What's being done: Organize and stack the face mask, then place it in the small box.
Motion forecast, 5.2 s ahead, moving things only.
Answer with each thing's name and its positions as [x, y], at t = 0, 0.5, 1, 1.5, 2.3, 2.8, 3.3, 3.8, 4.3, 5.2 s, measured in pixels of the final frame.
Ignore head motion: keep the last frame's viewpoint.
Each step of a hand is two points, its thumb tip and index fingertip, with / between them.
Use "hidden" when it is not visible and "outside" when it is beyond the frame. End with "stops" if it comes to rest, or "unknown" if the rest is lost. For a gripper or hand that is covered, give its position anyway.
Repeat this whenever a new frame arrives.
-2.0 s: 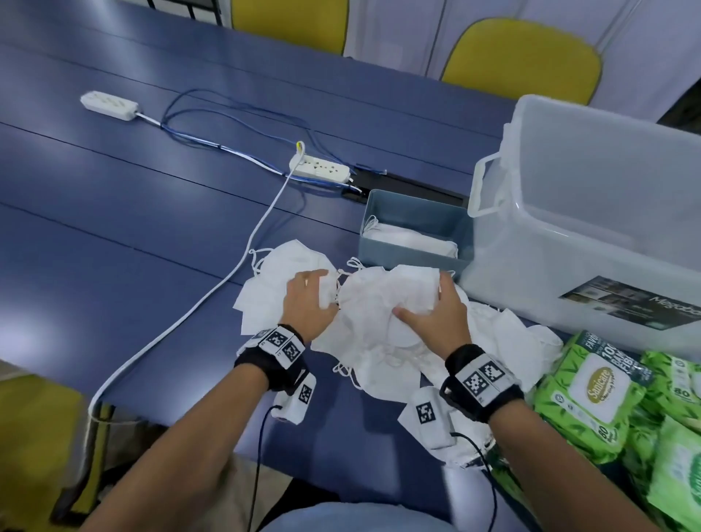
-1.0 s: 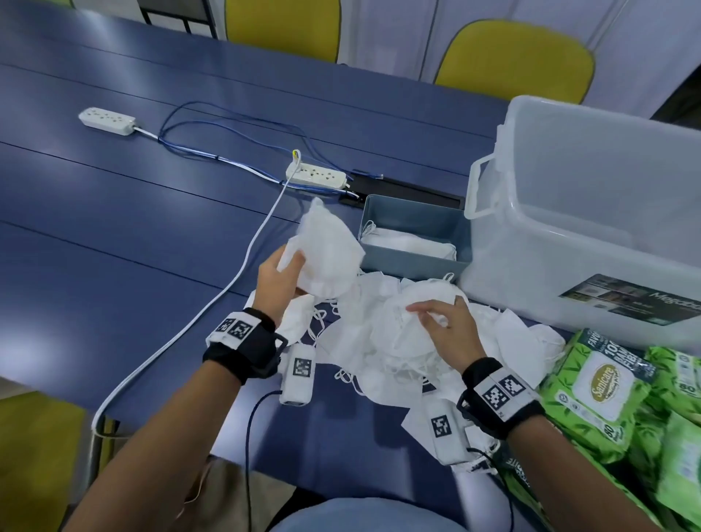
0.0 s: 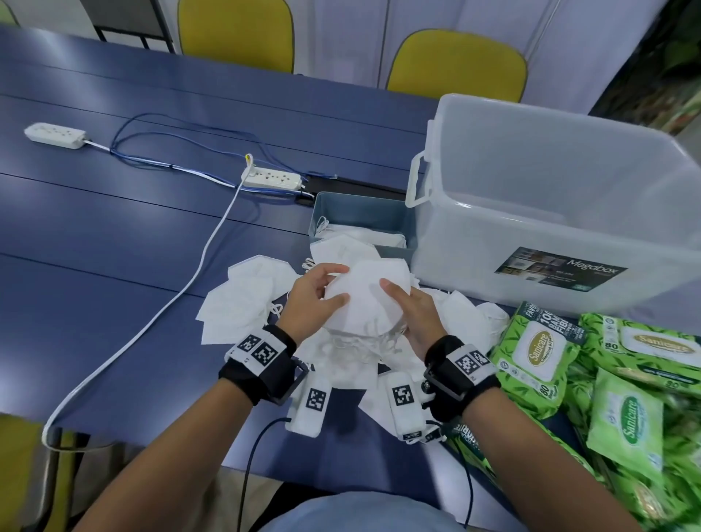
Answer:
stack of white face masks: [368, 298] [385, 298] [407, 294] [411, 299] [414, 307] [412, 314] [415, 290] [419, 315] [425, 310] [414, 293]
white folded face mask: [343, 255] [347, 259] [348, 259] [360, 257] [370, 256] [422, 271] [345, 226] [391, 284] [370, 256] hidden
left hand: [347, 295]/[348, 270] [340, 279]/[345, 257] [333, 261]/[301, 252] [347, 252]/[336, 252] [350, 237]/[345, 244] [410, 274]/[403, 271] [368, 249]/[355, 240] [384, 269]/[366, 274] [359, 251]/[366, 226] [391, 292]/[365, 308]
right hand: [380, 283]/[374, 283] [395, 292]/[398, 282] [423, 286]/[423, 278] [426, 290]/[424, 288] [422, 292]/[424, 286] [459, 266]/[422, 280] [441, 284]/[430, 282] [420, 299]/[424, 302] [424, 307]/[437, 303] [438, 283]/[436, 274]

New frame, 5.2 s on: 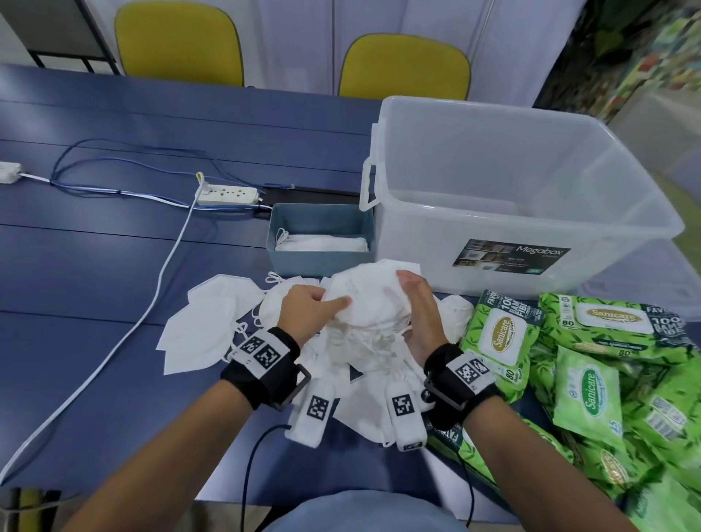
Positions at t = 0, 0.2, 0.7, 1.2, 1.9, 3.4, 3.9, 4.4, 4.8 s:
stack of white face masks: [372, 296] [366, 299] [335, 316] [326, 319] [318, 313] [349, 296] [354, 295] [345, 297] [341, 299]
white folded face mask: [227, 293] [227, 293] [227, 293] [227, 293] [227, 293] [215, 289] [237, 293] [192, 256] [200, 312]
left hand: [350, 298]/[326, 317] [354, 317]/[323, 283] [333, 336]/[332, 300] [325, 360]/[309, 303] [309, 334]/[305, 315] [210, 291]/[202, 278] [232, 305]/[234, 276] [198, 257]/[184, 245] [200, 310]/[183, 292]
right hand: [394, 284]/[393, 275] [375, 317]/[393, 253] [334, 334]/[333, 293] [330, 349]/[333, 302] [318, 338]/[333, 285] [349, 299]/[368, 277] [353, 301]/[374, 283] [346, 306]/[367, 284] [339, 312]/[356, 290]

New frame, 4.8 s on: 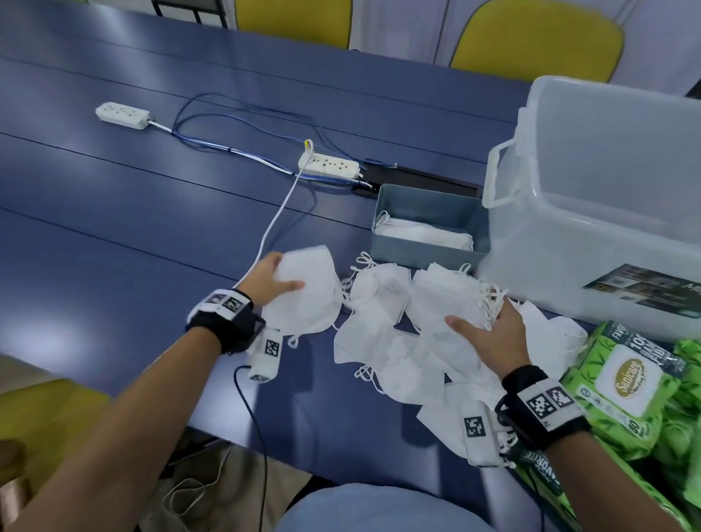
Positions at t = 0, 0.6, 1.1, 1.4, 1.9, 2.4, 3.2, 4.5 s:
stack of white face masks: [451, 302] [463, 328] [467, 321] [488, 310] [533, 292] [545, 279] [504, 315] [488, 305]
white folded face mask: [303, 285] [317, 305] [398, 289] [400, 286] [435, 323] [456, 356] [475, 278] hidden
white folded face mask: [307, 316] [321, 325] [425, 336] [427, 330] hidden hidden hidden hidden
left hand: [301, 282]/[285, 261] [308, 300]/[292, 284] [392, 282]/[393, 268] [390, 278]/[383, 264] [435, 301]/[443, 312] [480, 304]/[462, 344] [474, 269]/[479, 279] [444, 281]/[426, 283]
right hand: [447, 316]/[469, 295] [473, 322]/[519, 279] [493, 301]/[468, 301] [506, 304]/[508, 303] [536, 306]/[549, 309] [551, 325]/[549, 298] [516, 303]/[515, 322] [533, 297]/[531, 290]

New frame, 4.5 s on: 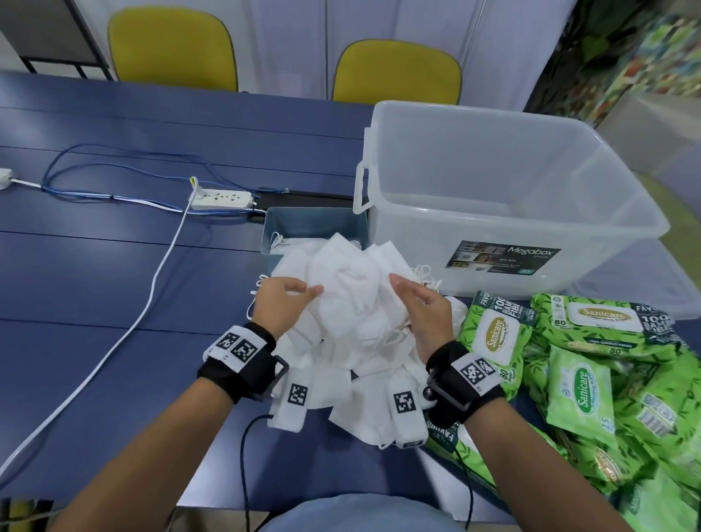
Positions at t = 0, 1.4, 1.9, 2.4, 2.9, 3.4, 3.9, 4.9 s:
stack of white face masks: [361, 296] [375, 313] [383, 300] [376, 298] [391, 306] [359, 307] [354, 331] [364, 315]
left hand: [321, 283]/[309, 289] [346, 309]/[359, 303] [289, 271]/[297, 256] [338, 294]/[329, 300] [304, 288]/[308, 252] [358, 325]/[321, 257] [351, 371]/[331, 303] [294, 318]/[255, 292]
right hand: [392, 281]/[392, 276] [398, 279]/[375, 297] [395, 301]/[399, 279] [389, 299]/[392, 274] [403, 307]/[394, 290] [363, 325]/[373, 275] [360, 361]/[376, 284] [377, 322]/[402, 296]

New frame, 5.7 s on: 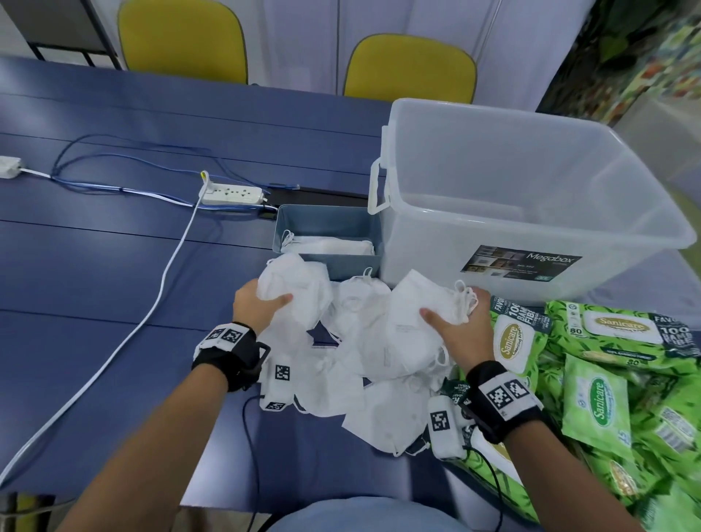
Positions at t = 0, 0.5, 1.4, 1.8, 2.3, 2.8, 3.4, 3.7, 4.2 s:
stack of white face masks: [422, 320] [402, 323] [392, 344] [395, 343] [388, 334] [367, 339] [362, 350] [365, 323] [479, 332]
white folded face mask: [296, 290] [367, 319] [400, 290] hidden hidden hidden hidden hidden hidden
left hand: [290, 294]/[273, 289] [343, 297]/[351, 275] [358, 266]/[368, 236] [376, 330]/[414, 300] [372, 342]/[399, 280] [375, 372]/[347, 318] [365, 372]/[364, 346] [350, 349]/[335, 302] [360, 401]/[337, 340]
right hand: [423, 309]/[459, 286] [414, 308]/[414, 306] [407, 334]/[410, 308] [411, 329]/[408, 314] [380, 360]/[382, 322] [362, 381]/[391, 302] [361, 374]/[362, 322] [368, 349]/[381, 307] [470, 324]/[500, 303]

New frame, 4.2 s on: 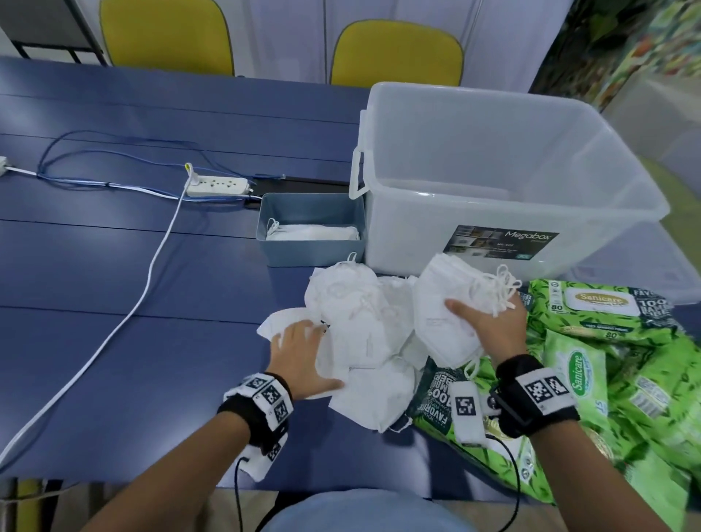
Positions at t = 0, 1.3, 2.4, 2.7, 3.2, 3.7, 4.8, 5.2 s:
stack of white face masks: [458, 309] [461, 314] [398, 319] [391, 322] [415, 293] [378, 300] [379, 294] [380, 302]
white folded face mask: [348, 302] [370, 319] [393, 305] [363, 298] [310, 316] hidden hidden hidden
left hand: [345, 381]/[322, 323] [348, 342]/[332, 342] [349, 292]/[347, 277] [336, 278]/[336, 263] [313, 272]/[310, 264] [347, 300]/[349, 295] [300, 278]/[304, 274] [363, 313]/[331, 248]
right hand: [447, 302]/[479, 281] [457, 305]/[487, 291] [412, 278]/[402, 271] [394, 320]/[394, 288] [418, 296]/[421, 271] [400, 295]/[407, 273] [413, 288]/[420, 274] [410, 291]/[415, 276]

